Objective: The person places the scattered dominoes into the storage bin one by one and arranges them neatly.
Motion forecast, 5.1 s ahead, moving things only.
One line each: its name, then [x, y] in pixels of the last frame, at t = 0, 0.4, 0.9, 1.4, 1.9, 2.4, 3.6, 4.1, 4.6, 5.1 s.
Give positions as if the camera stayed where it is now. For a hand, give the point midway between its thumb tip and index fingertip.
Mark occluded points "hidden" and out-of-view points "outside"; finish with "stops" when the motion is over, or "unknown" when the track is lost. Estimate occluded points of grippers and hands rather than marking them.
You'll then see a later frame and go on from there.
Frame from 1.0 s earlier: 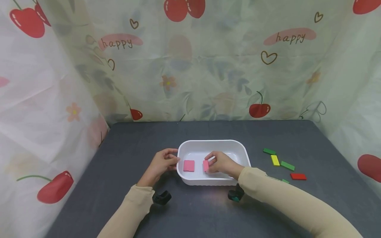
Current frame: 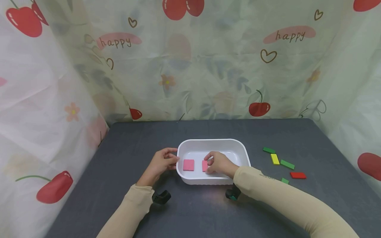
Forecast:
pink domino: [205, 166] [205, 166] [205, 166] [203, 166] [200, 165] [198, 165] stops
right hand: [205, 164] [205, 164] [207, 164] [205, 165] [202, 165] [200, 165] [199, 165] [201, 160] [222, 141] [268, 134]

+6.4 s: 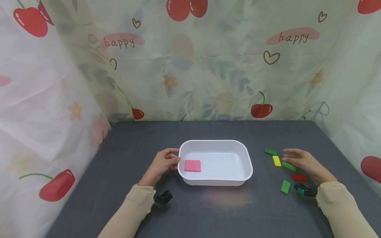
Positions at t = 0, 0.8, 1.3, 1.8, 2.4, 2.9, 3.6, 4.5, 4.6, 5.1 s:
yellow domino: [277, 161] [276, 160] [277, 160] [276, 162] [276, 163] [275, 156] [254, 147] [229, 157] [227, 157] [218, 161]
right hand: [279, 153] [273, 160] [273, 160] [274, 162] [273, 162] [271, 156] [252, 147] [229, 155] [227, 156] [218, 160]

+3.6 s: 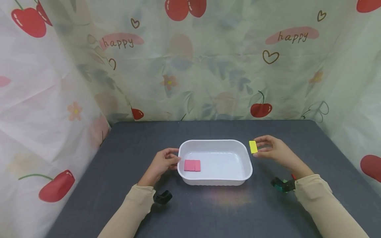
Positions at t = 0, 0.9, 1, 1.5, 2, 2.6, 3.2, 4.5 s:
yellow domino: [253, 147] [229, 156] [226, 157] [217, 161] [211, 163] [212, 166] stops
right hand: [251, 146] [229, 155] [226, 156] [218, 160] [212, 163] [213, 165] stops

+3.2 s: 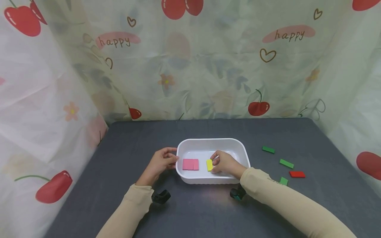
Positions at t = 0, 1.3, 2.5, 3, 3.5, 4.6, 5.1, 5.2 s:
yellow domino: [210, 165] [207, 165] [201, 164] stops
right hand: [211, 164] [209, 165] [204, 163] [205, 161] [227, 143] [283, 179] stops

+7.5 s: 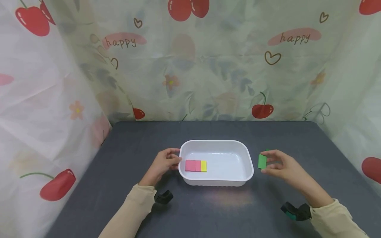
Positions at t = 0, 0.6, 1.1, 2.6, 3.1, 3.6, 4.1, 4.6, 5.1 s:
green domino: [262, 161] [234, 159] [222, 160] [217, 165] [217, 166] [216, 166] [216, 166] [213, 166] [211, 166]
right hand: [258, 160] [232, 158] [221, 159] [217, 164] [217, 165] [216, 165] [218, 164] [215, 165] [213, 164]

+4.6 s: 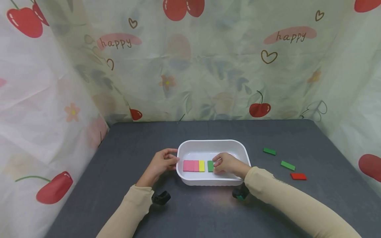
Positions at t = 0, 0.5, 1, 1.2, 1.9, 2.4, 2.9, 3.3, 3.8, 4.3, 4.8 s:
right hand: [213, 165] [211, 164] [209, 164] [209, 164] [209, 164] [214, 152] [254, 132] [279, 138] [284, 155] [282, 164] [280, 162]

